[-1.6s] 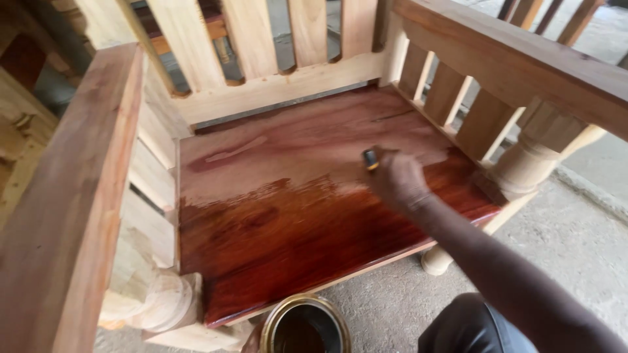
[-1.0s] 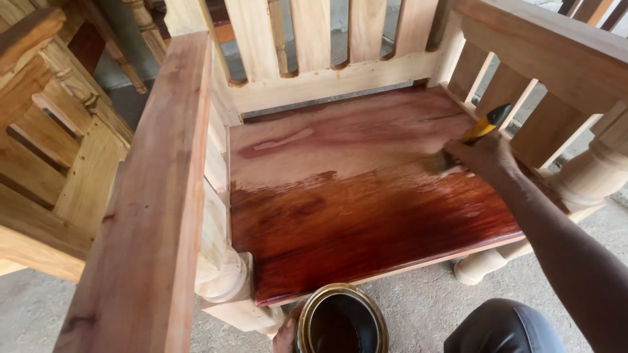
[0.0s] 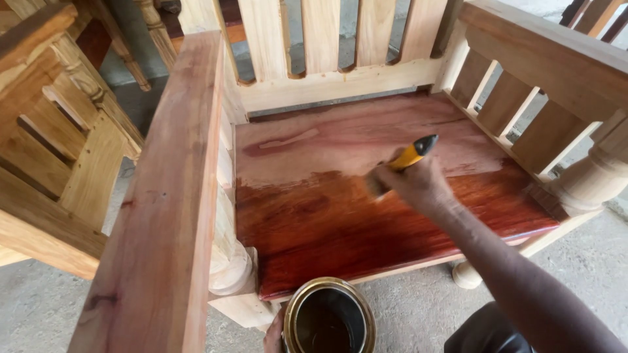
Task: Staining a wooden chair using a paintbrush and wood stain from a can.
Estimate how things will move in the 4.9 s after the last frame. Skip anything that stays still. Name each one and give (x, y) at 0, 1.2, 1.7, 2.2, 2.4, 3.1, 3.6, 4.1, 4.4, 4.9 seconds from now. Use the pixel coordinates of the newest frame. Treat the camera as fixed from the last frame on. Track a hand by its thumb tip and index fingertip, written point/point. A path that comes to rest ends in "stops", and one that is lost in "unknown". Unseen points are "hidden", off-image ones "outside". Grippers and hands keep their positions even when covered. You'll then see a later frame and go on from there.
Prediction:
yellow-handled paintbrush: (399, 165) (419, 194) (375, 222) (414, 309) (398, 329) (383, 339) (384, 323) (405, 304) (419, 299) (476, 249)
green and yellow stain can: (327, 322) hidden hidden hidden (350, 322) (354, 327) (366, 339) (371, 352) (363, 346) (342, 331)
right hand: (378, 169)/(385, 171) (399, 199)/(398, 200) (359, 222)/(363, 223) (391, 300)/(396, 302) (372, 337)/(380, 329) (373, 337)/(380, 328) (385, 343)/(388, 328) (411, 314)/(387, 310) (399, 318)/(407, 304) (442, 279)/(449, 273)

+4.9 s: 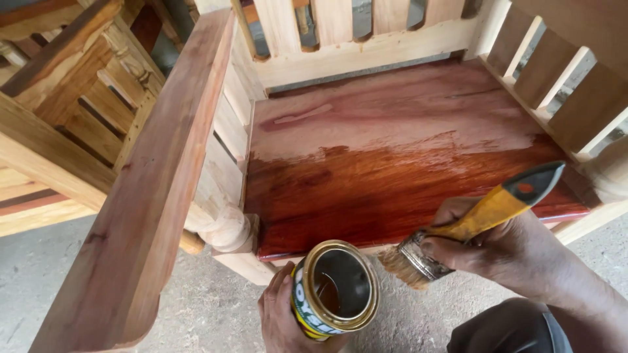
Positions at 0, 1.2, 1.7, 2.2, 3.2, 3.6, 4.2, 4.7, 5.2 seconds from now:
yellow-handled paintbrush: (469, 225) (406, 210) (305, 120) (339, 119) (315, 141) (348, 135) (285, 136) (287, 120) (284, 126)
green and yellow stain can: (333, 292) hidden hidden outside outside outside (201, 10) (202, 4) (205, 3)
right hand: (430, 251)/(439, 247) (383, 238)/(390, 233) (293, 124)/(297, 126) (324, 123)/(335, 127) (306, 137)/(312, 140) (338, 139)/(344, 142) (277, 135)/(283, 137) (274, 123)/(279, 125) (270, 130)/(275, 133)

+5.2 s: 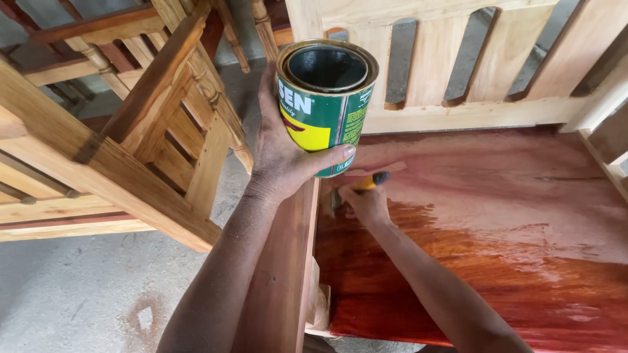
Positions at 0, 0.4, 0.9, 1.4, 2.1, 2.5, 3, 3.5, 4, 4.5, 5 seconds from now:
yellow-handled paintbrush: (356, 187) (355, 205) (449, 206) (414, 218) (360, 186) (399, 186) (364, 138) (360, 166) (365, 132) (370, 130) (360, 140)
right hand: (341, 190)/(345, 192) (343, 206)/(346, 207) (432, 210)/(439, 210) (404, 220)/(405, 215) (353, 186)/(360, 183) (387, 185)/(390, 186) (349, 141)/(347, 135) (344, 169)/(347, 169) (350, 135)/(348, 132) (350, 135)/(350, 128) (350, 143)/(348, 137)

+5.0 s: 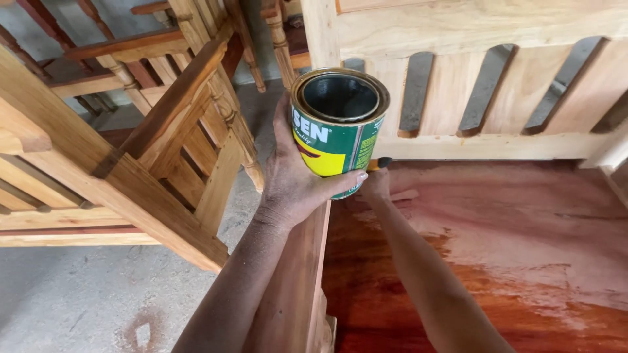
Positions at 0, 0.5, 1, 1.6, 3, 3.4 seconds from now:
yellow-handled paintbrush: (373, 165) (378, 166) (402, 151) (399, 160) (389, 176) (328, 237)
green and yellow stain can: (338, 131) (343, 132) (338, 128) (338, 128) (329, 125) (319, 120)
left hand: (362, 176)/(284, 92) (367, 175)/(284, 92) (362, 174)/(281, 93) (360, 173)/(278, 91) (358, 165)/(268, 95) (354, 167)/(271, 102)
right hand: (363, 167)/(362, 161) (382, 172)/(387, 166) (388, 161)/(398, 157) (381, 166)/(384, 168) (377, 180)/(384, 176) (338, 231)/(333, 218)

